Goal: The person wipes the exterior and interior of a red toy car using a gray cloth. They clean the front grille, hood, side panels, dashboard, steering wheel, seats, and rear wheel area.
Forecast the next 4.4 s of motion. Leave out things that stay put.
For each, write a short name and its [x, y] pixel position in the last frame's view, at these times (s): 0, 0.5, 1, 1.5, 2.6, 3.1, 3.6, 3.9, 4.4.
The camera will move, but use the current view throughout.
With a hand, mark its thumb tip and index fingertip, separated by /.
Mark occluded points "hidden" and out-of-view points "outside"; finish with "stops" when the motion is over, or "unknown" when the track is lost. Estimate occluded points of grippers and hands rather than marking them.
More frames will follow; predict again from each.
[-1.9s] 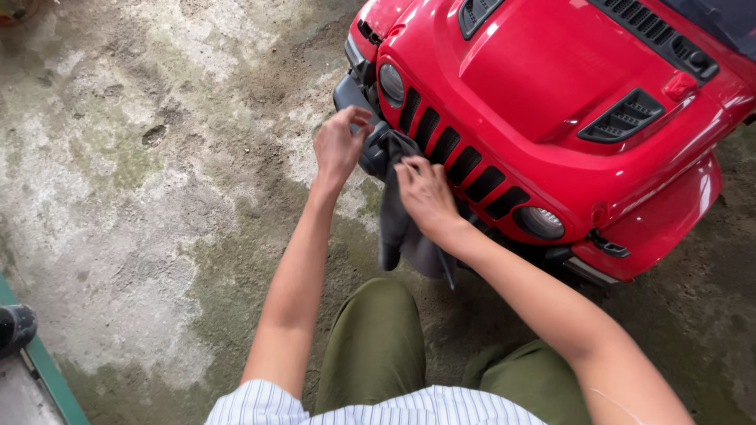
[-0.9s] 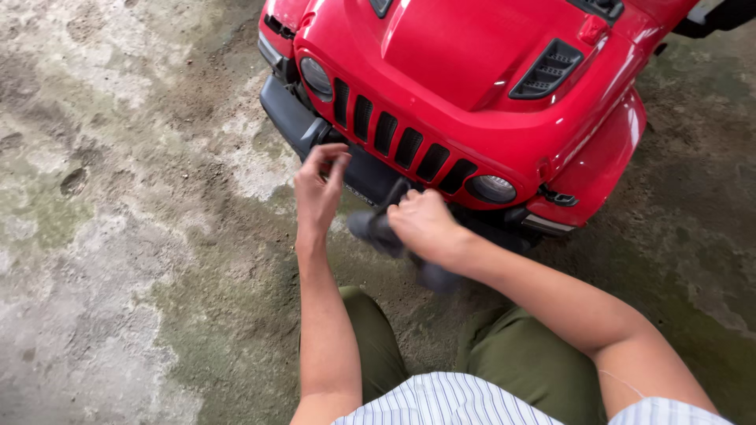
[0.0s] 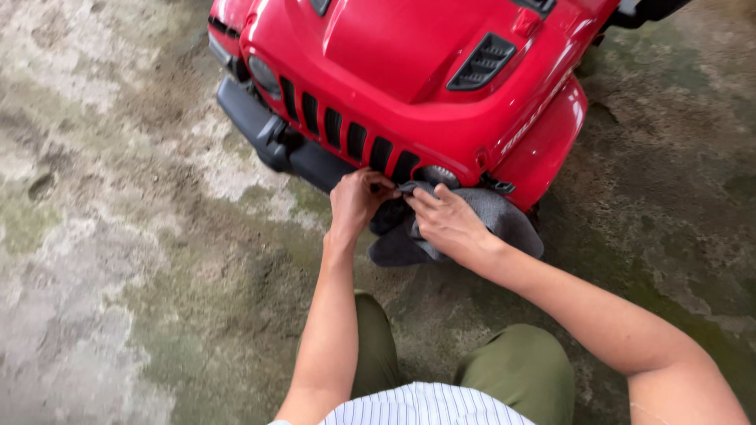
gray cloth: [455, 227] [452, 239] [438, 252] [484, 265] [515, 222] [547, 187] [554, 181] [526, 199] [535, 169]
left hand: [399, 194]/[391, 185] [401, 193]/[394, 187] [403, 198]/[398, 189] [364, 172]/[360, 166] [459, 144]/[455, 139] [519, 151]/[504, 114] [517, 149]/[502, 117] [511, 148]/[499, 116] [510, 143]/[500, 117]
right hand: [433, 225]/[426, 208] [441, 230]/[434, 228] [443, 231]/[436, 232] [477, 263]/[467, 255] [513, 215]/[503, 205] [554, 188]/[557, 165] [523, 164]/[540, 137] [522, 160]/[537, 129] [530, 133]/[567, 90]

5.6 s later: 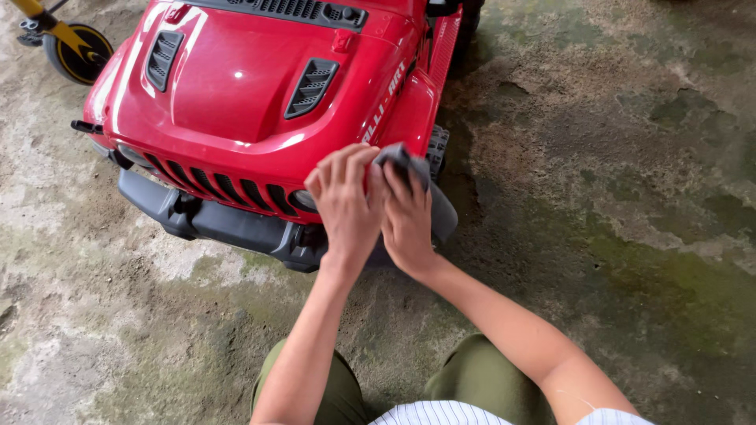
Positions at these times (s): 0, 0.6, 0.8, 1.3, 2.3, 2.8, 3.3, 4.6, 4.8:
gray cloth: [413, 195] [423, 220] [415, 274] [295, 293] [437, 301] [404, 204] [484, 133] [449, 208] [454, 253]
left hand: [378, 167]/[373, 152] [401, 247]/[404, 244] [386, 299]/[392, 290] [233, 339]/[222, 331] [423, 313]/[416, 297] [388, 234]/[388, 227] [423, 193]/[430, 184] [429, 232]/[431, 196] [434, 233]/[435, 196]
right hand: [380, 201]/[380, 171] [419, 193]/[411, 197] [418, 244]/[411, 248] [239, 321]/[220, 286] [457, 278]/[441, 269] [420, 189]/[455, 154] [513, 131]/[544, 118] [457, 175]/[455, 169] [442, 217]/[442, 215]

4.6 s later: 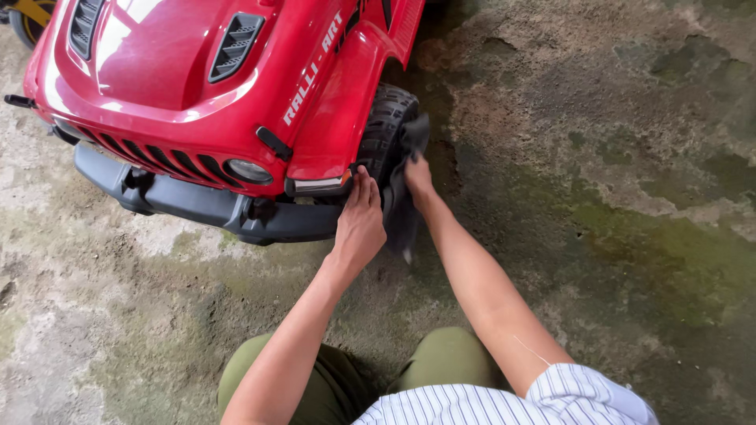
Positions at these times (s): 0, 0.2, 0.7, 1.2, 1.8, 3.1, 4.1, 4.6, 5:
gray cloth: [404, 189] [412, 235] [394, 164] [402, 175] [397, 98] [326, 171] outside outside outside
left hand: [369, 219]/[367, 182] [372, 220]/[370, 182] [385, 199]/[394, 180] [305, 152]/[285, 125] [301, 154]/[283, 137] [220, 122]/[210, 101] outside outside outside
right hand: [408, 154]/[409, 147] [396, 198]/[399, 196] [385, 170]/[392, 130] [366, 169]/[356, 133] [351, 54]/[354, 41] [301, 201]/[292, 174] outside outside [92, 8]/outside

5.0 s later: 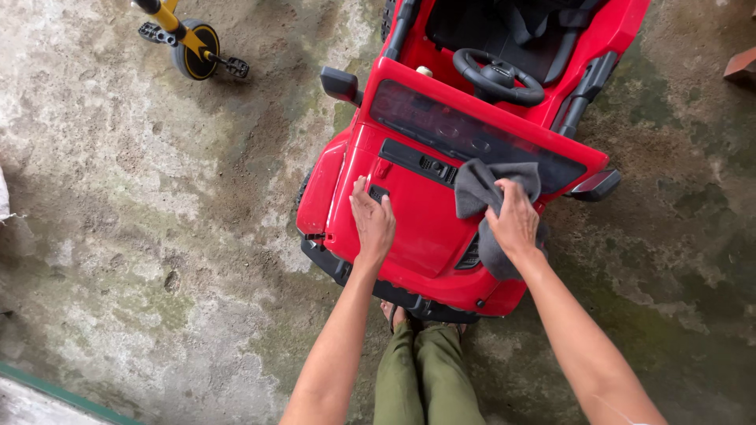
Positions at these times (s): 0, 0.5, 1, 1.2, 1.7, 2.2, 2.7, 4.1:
gray cloth: [499, 207] [421, 144] [445, 180] [483, 206] [413, 158] [510, 200] [477, 138] [539, 229]
left hand: [386, 197]/[363, 178] [382, 192]/[356, 173] [373, 192]/[351, 175] [373, 192]/[353, 175] [389, 196]/[368, 179] [406, 193]/[386, 173] [403, 196]/[385, 178] [485, 232]/[472, 211]
right hand: [488, 208]/[497, 179] [393, 138]/[371, 116] [423, 184]/[420, 159] [465, 198]/[472, 178] [386, 155]/[372, 132] [500, 217]/[504, 191] [461, 137]/[446, 101] [514, 238]/[520, 207]

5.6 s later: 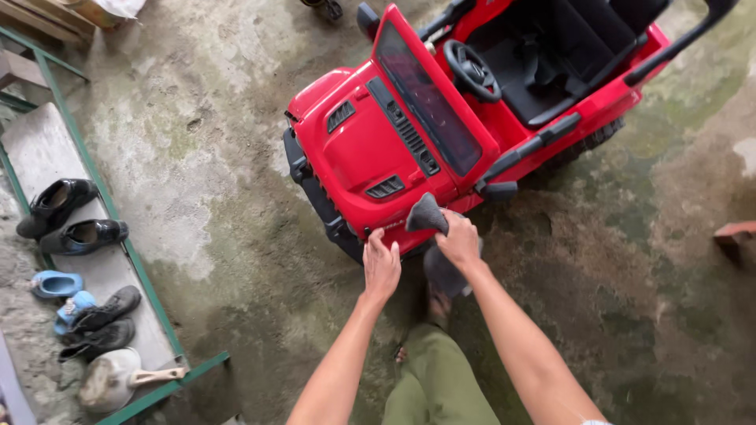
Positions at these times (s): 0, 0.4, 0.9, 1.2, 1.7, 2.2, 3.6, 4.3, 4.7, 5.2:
gray cloth: [442, 242] [474, 220] [511, 216] [497, 217] [510, 235] [528, 218] [537, 211] [536, 202] [543, 196] [524, 215]
left hand: [395, 248]/[379, 234] [453, 257]/[436, 251] [504, 229]/[485, 228] [478, 239]/[465, 238] [499, 230]/[490, 221] [543, 211]/[517, 216] [520, 234]/[493, 219] [523, 226]/[495, 214] [524, 224]/[496, 212] [535, 217]/[503, 221]
right hand: [440, 232]/[439, 210] [470, 226]/[454, 218] [522, 218]/[501, 210] [497, 237]/[487, 215] [514, 226]/[506, 222] [524, 207]/[513, 204] [534, 204]/[523, 200] [524, 202]/[500, 195] [541, 192]/[526, 172] [525, 223]/[516, 213]

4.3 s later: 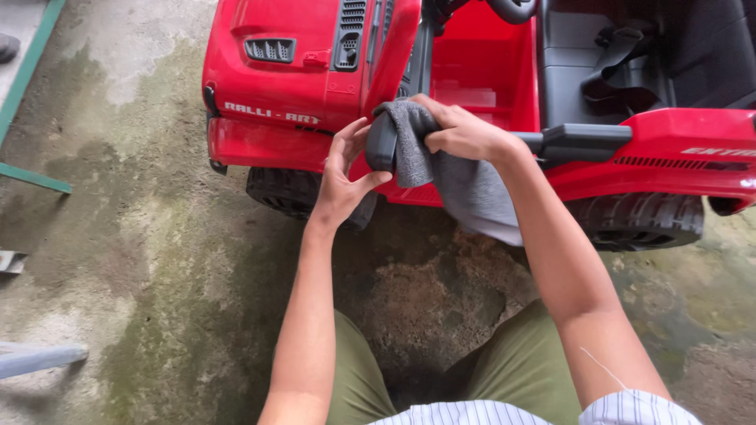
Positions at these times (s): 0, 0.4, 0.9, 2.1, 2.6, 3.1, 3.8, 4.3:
gray cloth: [449, 168] [465, 161] [428, 199] [439, 175] [503, 168] [381, 231] [404, 250] [506, 258]
left hand: [392, 178]/[364, 120] [396, 177]/[369, 119] [424, 179]/[360, 129] [324, 133]/[329, 119] [365, 169]/[368, 162] [366, 165]/[368, 160] [394, 207]/[397, 201] [425, 212]/[421, 188]
right hand: [430, 147]/[400, 101] [466, 147]/[465, 86] [422, 214]/[418, 182] [445, 144]/[445, 109] [489, 167]/[497, 135] [383, 218]/[384, 188] [383, 224]/[389, 207] [504, 238]/[508, 210]

